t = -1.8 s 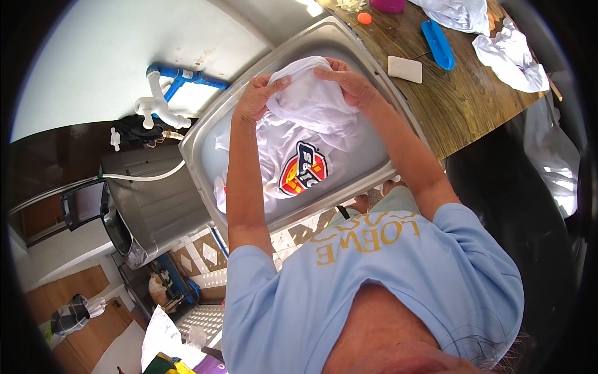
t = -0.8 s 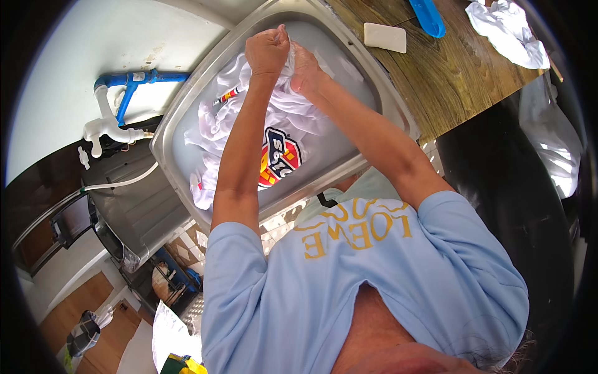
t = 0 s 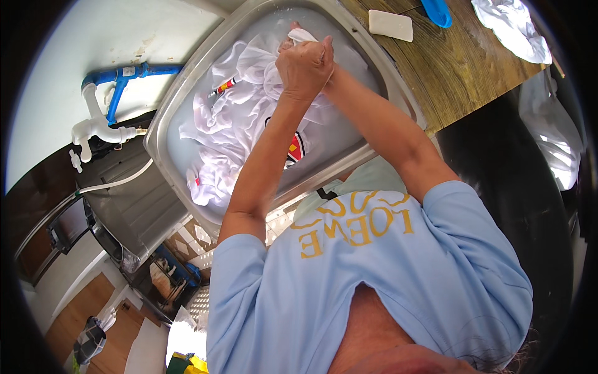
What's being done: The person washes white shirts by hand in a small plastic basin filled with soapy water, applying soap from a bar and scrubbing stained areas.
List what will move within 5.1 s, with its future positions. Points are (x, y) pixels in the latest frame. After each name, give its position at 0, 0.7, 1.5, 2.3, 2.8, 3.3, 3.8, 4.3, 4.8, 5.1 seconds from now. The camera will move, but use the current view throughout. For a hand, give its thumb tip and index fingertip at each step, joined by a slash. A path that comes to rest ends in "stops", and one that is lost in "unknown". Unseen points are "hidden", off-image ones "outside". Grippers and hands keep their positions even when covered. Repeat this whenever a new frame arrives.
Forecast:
left hand: (296, 30)/(285, 47) (270, 45)/(263, 56) (311, 19)/(293, 36) (267, 21)/(257, 41) (228, 45)/(242, 63) (214, 59)/(235, 62) (239, 59)/(244, 53) (225, 57)/(232, 47) (224, 55)/(230, 48) (220, 54)/(231, 55)
right hand: (292, 29)/(277, 39) (274, 36)/(286, 35) (298, 21)/(280, 27) (280, 25)/(270, 43) (278, 15)/(261, 35) (257, 30)/(252, 37) (257, 27)/(250, 33) (244, 49)/(243, 38) (252, 48)/(247, 41) (257, 24)/(255, 36)

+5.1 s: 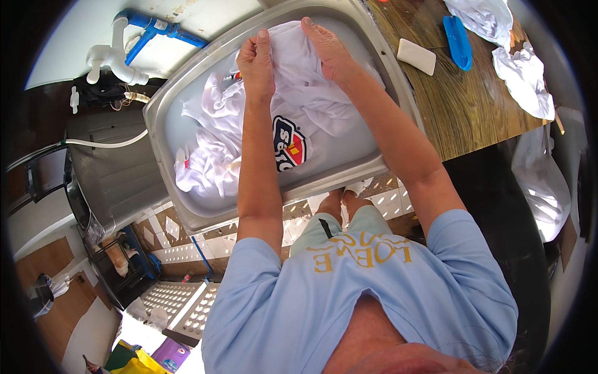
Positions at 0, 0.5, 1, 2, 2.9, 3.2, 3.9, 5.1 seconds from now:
white shirt with red and navy logo: (278, 106) (257, 108) (261, 106) (270, 103) (281, 96) (275, 94) (266, 99) (275, 90)
white soap bar: (416, 57) (416, 57) (416, 57) (416, 57) (416, 57) (404, 42) (329, 51) (322, 56)
left hand: (261, 34)/(269, 40) (318, 25)/(306, 33) (319, 27)/(307, 36) (264, 24)/(266, 38) (287, 72)/(302, 54) (266, 74)/(282, 54) (251, 77)/(273, 57) (274, 61)/(296, 51)
right hand: (303, 20)/(296, 32) (321, 27)/(308, 35) (321, 30)/(307, 41) (329, 12)/(313, 26) (401, 59)/(399, 35) (408, 58)/(397, 38) (320, 39)/(316, 39) (337, 61)/(323, 55)

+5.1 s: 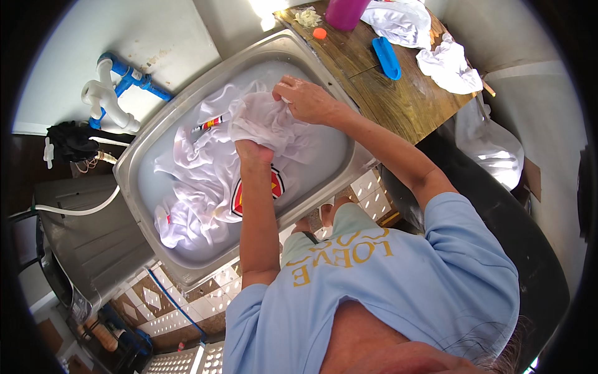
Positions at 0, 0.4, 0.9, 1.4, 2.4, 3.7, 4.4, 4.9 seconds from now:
white shirt with red and navy logo: (243, 134) (253, 130) (245, 145) (239, 151) (250, 157) (236, 147) (246, 150) (239, 155)
white soap bar: (286, 96) (360, 69) stops
left hand: (240, 106)/(257, 95) (260, 108)/(270, 96) (220, 109)/(229, 103) (277, 81)/(281, 83) (238, 76)/(242, 89) (240, 106)/(230, 101) (262, 66)/(256, 79) (258, 107)/(236, 105)
right hand: (292, 98)/(280, 95) (292, 58)/(276, 59) (276, 91)/(262, 92) (275, 75)/(260, 88) (268, 72)/(249, 89) (270, 52)/(253, 64) (273, 68)/(272, 81) (255, 87)/(260, 81)

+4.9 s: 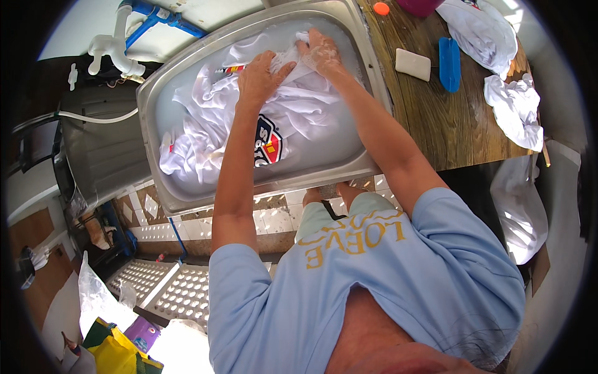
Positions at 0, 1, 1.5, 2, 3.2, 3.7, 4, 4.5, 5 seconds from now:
white shirt with red and navy logo: (262, 105) (251, 103) (270, 108) (272, 103) (270, 85) (269, 81) (267, 83) (265, 103) (266, 97)
left hand: (294, 63)/(274, 54) (348, 56)/(335, 64) (287, 31)/(279, 47) (289, 35)/(292, 35) (230, 7)/(241, 9) (215, 1)/(225, 4) (224, 13)/(235, 16) (294, 59)/(276, 55) (270, 37)/(282, 38)
right hand: (301, 42)/(310, 37) (320, 33)/(300, 38) (307, 28)/(287, 36) (314, 28)/(299, 35) outside outside outside (316, 47)/(321, 40) (330, 21)/(311, 28)

